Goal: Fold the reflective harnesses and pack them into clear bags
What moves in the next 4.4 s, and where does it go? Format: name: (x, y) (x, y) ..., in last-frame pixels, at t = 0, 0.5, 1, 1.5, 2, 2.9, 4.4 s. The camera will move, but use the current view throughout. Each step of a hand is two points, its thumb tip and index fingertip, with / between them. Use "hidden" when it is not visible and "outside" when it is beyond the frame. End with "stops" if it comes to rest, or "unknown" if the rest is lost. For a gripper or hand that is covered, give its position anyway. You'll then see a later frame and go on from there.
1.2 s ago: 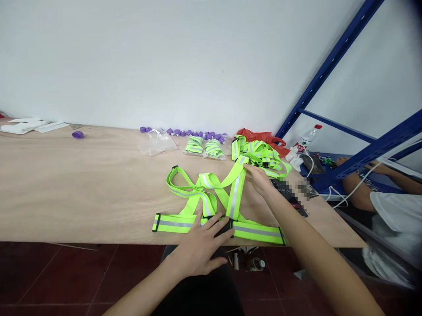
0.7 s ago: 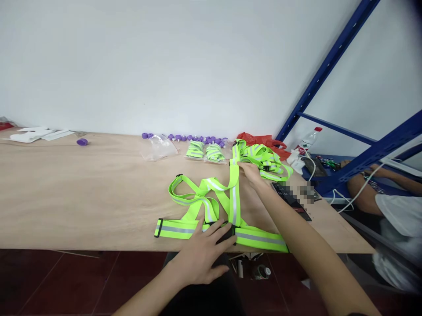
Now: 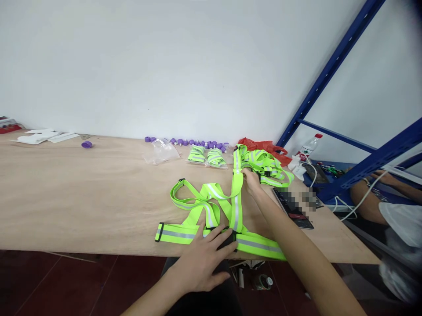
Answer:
right hand: (240, 170)/(238, 170) (235, 175)/(236, 173) (244, 170)/(245, 165) (250, 161)/(249, 156) (248, 156)/(250, 148) (228, 172)/(224, 168) (220, 172)/(223, 168)

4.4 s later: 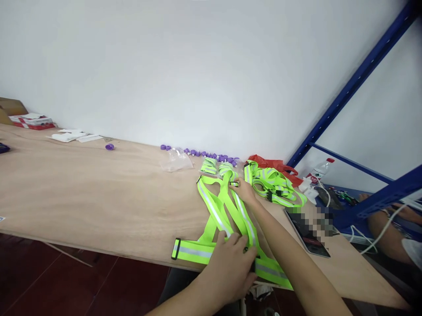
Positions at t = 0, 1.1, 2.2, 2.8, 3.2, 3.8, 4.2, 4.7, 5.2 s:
neon yellow reflective harness: (226, 228) (219, 227) (231, 226) (237, 229) (238, 228) (239, 221) (240, 222) (241, 225) (241, 228)
left hand: (259, 278)/(256, 252) (264, 285)/(262, 248) (264, 285)/(264, 241) (178, 258)/(185, 233) (205, 257)/(205, 230) (269, 275)/(270, 249) (269, 281)/(267, 254) (269, 287)/(267, 261) (261, 295)/(268, 265)
right hand: (230, 185)/(234, 182) (197, 181)/(199, 178) (225, 172)/(224, 167) (256, 276)/(249, 269) (208, 281)/(209, 258) (206, 283)/(213, 260) (286, 279)/(278, 265) (298, 288)/(285, 264) (306, 299)/(291, 265)

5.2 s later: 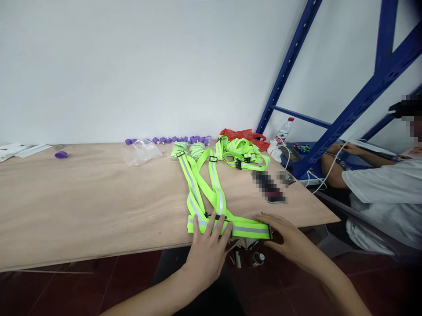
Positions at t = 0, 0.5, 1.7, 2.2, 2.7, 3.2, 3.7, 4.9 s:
neon yellow reflective harness: (211, 200) (208, 193) (197, 187) (200, 192) (198, 203) (198, 194) stops
left hand: (228, 249)/(233, 223) (230, 245)/(227, 219) (199, 227)/(207, 217) (197, 239)/(203, 222) (190, 244)/(203, 232) (194, 218)/(195, 219) (194, 205)/(196, 205) (201, 227)/(198, 207)
right hand: (265, 239)/(254, 218) (258, 217)/(256, 203) (201, 207)/(192, 199) (213, 233)/(207, 214) (225, 241)/(209, 230) (215, 217)/(210, 214) (213, 206)/(209, 196) (211, 209)/(206, 202)

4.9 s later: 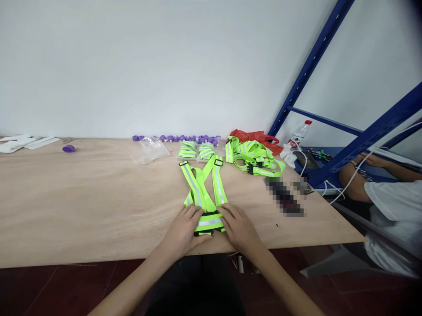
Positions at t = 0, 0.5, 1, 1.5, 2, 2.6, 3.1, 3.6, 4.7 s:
neon yellow reflective harness: (207, 198) (209, 204) (212, 207) (211, 197) (212, 195) (213, 194) (212, 195) (215, 196) (213, 184)
left hand: (211, 236)/(207, 214) (213, 243)/(209, 218) (216, 243)/(211, 230) (215, 218)/(209, 220) (210, 210)/(213, 203) (210, 217)/(214, 200) (209, 218)/(207, 201) (208, 210)/(206, 210) (209, 197)/(210, 183)
right hand: (222, 217)/(216, 208) (217, 246)/(215, 217) (226, 237)/(220, 225) (219, 215)/(223, 215) (218, 207)/(222, 211) (218, 203)/(217, 200) (217, 213)/(217, 195) (225, 219)/(220, 204) (218, 181)/(222, 185)

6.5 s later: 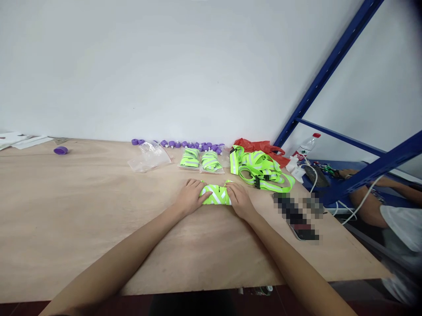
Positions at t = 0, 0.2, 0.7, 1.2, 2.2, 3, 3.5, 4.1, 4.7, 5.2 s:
left hand: (211, 192)/(209, 187) (210, 192)/(207, 188) (210, 192)/(208, 189) (210, 193)/(208, 189) (210, 194)/(208, 186) (210, 193)/(208, 188) (212, 196)/(210, 189) (212, 196)/(209, 186) (212, 198)/(209, 184) (216, 203)/(217, 192)
right hand: (229, 188)/(223, 188) (227, 189)/(222, 191) (226, 190)/(220, 189) (225, 191)/(221, 189) (225, 190)/(225, 189) (225, 191)/(226, 187) (227, 189)/(226, 188) (221, 201)/(219, 191) (222, 200)/(220, 193) (226, 191)/(222, 188)

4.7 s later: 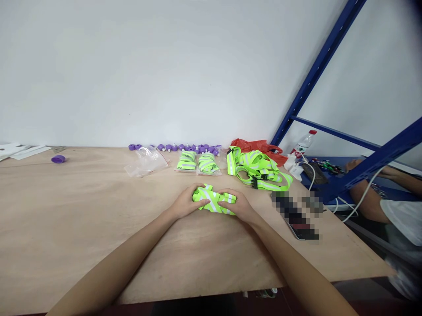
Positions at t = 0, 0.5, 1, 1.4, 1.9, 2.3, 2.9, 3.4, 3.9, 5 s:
neon yellow reflective harness: (214, 199) (216, 203) (220, 206) (220, 206) (220, 206) (220, 205) (217, 205) (215, 202) stops
left hand: (209, 200)/(206, 186) (212, 206)/(213, 194) (215, 210)/(221, 200) (214, 210)/(219, 199) (215, 211)/(220, 199) (215, 211)/(219, 194) (214, 205)/(215, 194) (210, 199)/(211, 191) stops
right hand: (219, 202)/(217, 195) (222, 193)/(218, 190) (221, 194)/(217, 189) (221, 194)/(222, 197) (220, 195)/(219, 196) (223, 194)/(223, 196) (221, 195)/(221, 197) (226, 188)/(220, 189) (224, 193)/(217, 191) (222, 199)/(213, 192)

